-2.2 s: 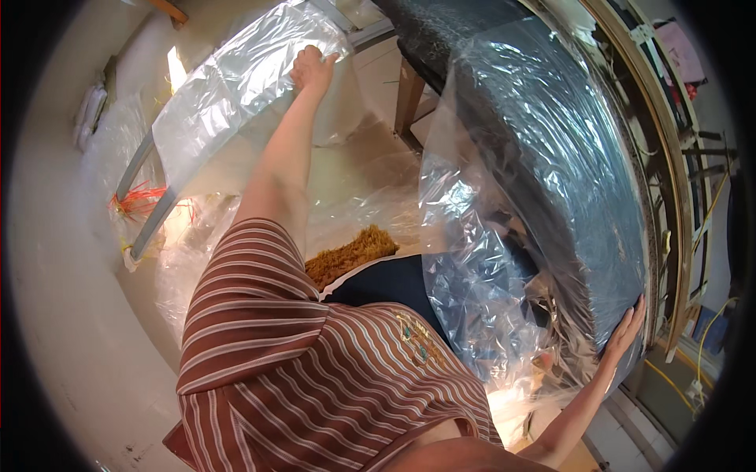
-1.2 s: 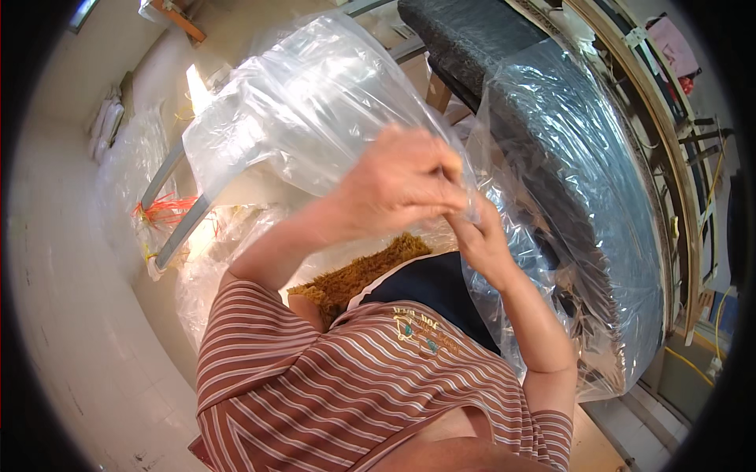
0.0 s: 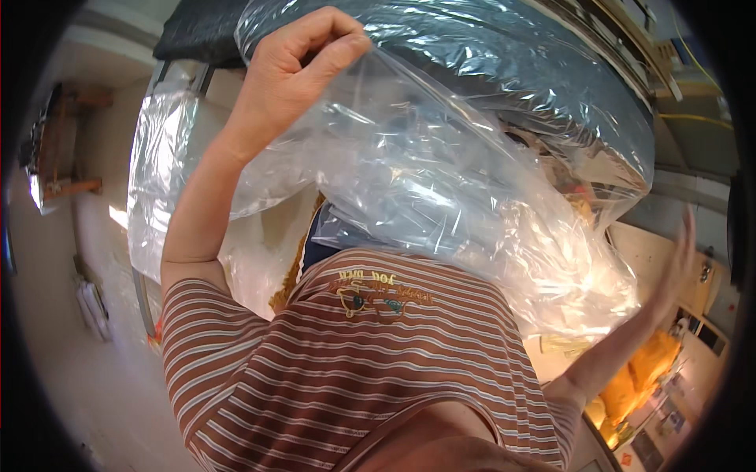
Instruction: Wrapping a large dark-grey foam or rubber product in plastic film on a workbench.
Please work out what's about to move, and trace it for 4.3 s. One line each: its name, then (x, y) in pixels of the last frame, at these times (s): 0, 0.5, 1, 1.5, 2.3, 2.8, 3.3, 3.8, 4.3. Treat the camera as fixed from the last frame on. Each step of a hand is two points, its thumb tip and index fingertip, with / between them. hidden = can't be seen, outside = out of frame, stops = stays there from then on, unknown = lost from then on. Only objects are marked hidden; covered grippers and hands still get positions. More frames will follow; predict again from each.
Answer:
clear plastic film sheet: (431, 189) (443, 118) (452, 104) (436, 94) (418, 98) (437, 108) (486, 126) (484, 129) (464, 90)
clear plastic film sheet: (508, 77) (508, 77) (508, 77) (508, 77) (508, 77) (508, 77) (543, 90) (530, 110) (509, 60)
left hand: (358, 50)/(355, 56) (285, 18)/(280, 21) (358, 36)/outside outside outside outside outside (149, 41)/(152, 40) outside
right hand: (683, 242)/(689, 216) (605, 112)/(599, 114) (587, 107)/(596, 117) (581, 107)/(591, 116) (597, 165)/(594, 167) (603, 215)/(602, 214) (631, 129)/(634, 132) (631, 105)/(631, 106) (632, 72)/(632, 76)

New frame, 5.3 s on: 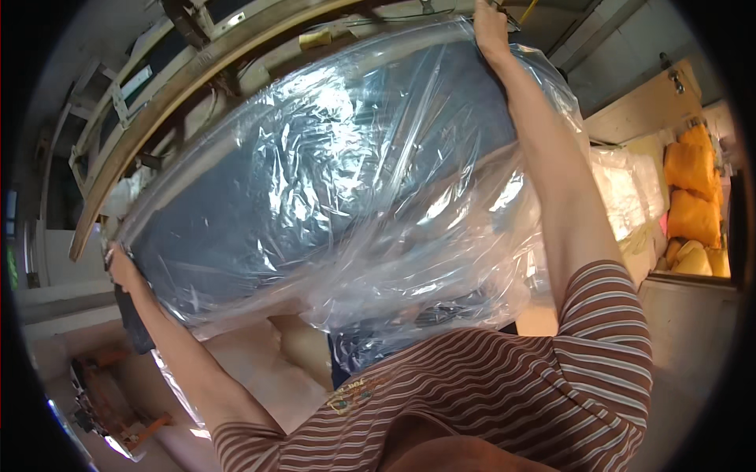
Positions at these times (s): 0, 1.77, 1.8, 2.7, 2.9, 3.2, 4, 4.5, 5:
clear plastic film sheet: (348, 189) (413, 240) (407, 245) (296, 313) (308, 332) (373, 315) (411, 289) (412, 220) (372, 227)
left hand: (100, 281)/(103, 281) (128, 346)/(130, 347) (125, 339)/(127, 339) (123, 275)/(124, 275) (121, 273)/(122, 271) (119, 272)/(118, 272) (117, 274)/(116, 275) (120, 299)/(119, 300) (120, 315)/(119, 315)
right hand: (450, 13)/(451, 7) (506, 66)/(507, 55) (504, 62)/(504, 46) (180, 320)/(185, 304) (414, 333)/(423, 324) (596, 225)/(588, 215) (578, 250)/(575, 251) (551, 69)/(547, 54) (514, 73)/(514, 56)

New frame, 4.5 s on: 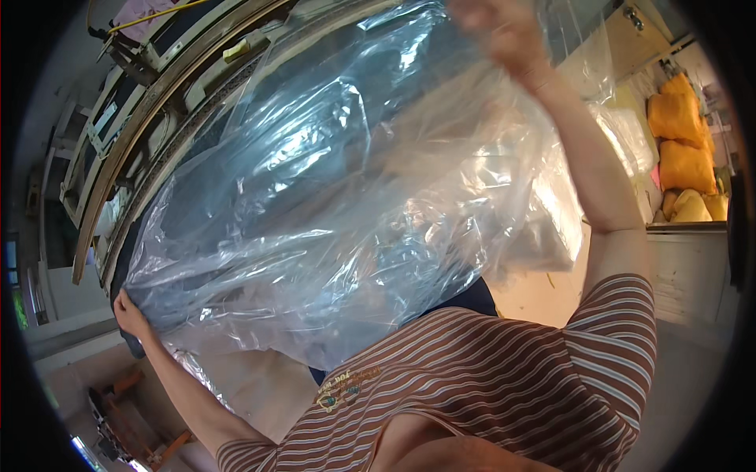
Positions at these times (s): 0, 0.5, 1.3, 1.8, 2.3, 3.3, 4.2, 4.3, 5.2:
clear plastic film sheet: (354, 189) (350, 209) (357, 226) (313, 218) (304, 180) (311, 213) (377, 199) (364, 196) (319, 259)
left hand: (121, 292)/(120, 294) (121, 307)/(121, 307) (139, 388)/(138, 383) (107, 297)/(110, 299) (103, 266)/(105, 268) (102, 249)/(92, 240) (138, 261)/(140, 268) (144, 282)/(147, 289) (133, 250)/(128, 255)
right hand: (468, 16)/(465, 4) (429, 29)/(428, 14) (414, 56)/(422, 55) outside outside (395, 50)/(406, 55) unknown

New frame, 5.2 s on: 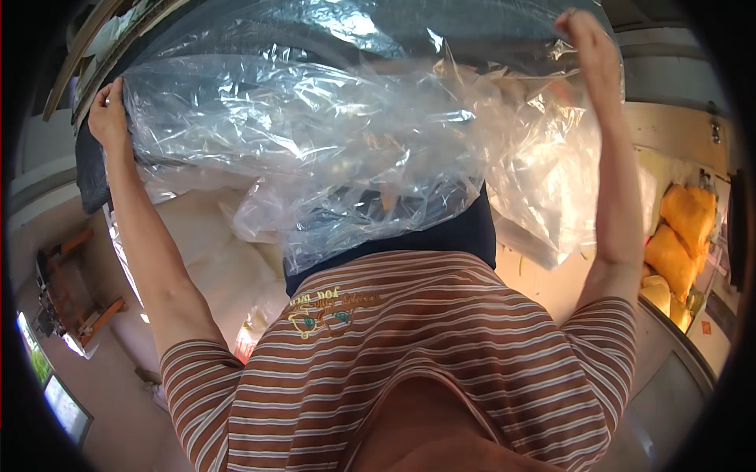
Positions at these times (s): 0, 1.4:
clear plastic film sheet: (360, 136) (376, 74)
left hand: (125, 70)/(117, 77) (140, 67)/(137, 73)
right hand: (584, 25)/(575, 33) outside

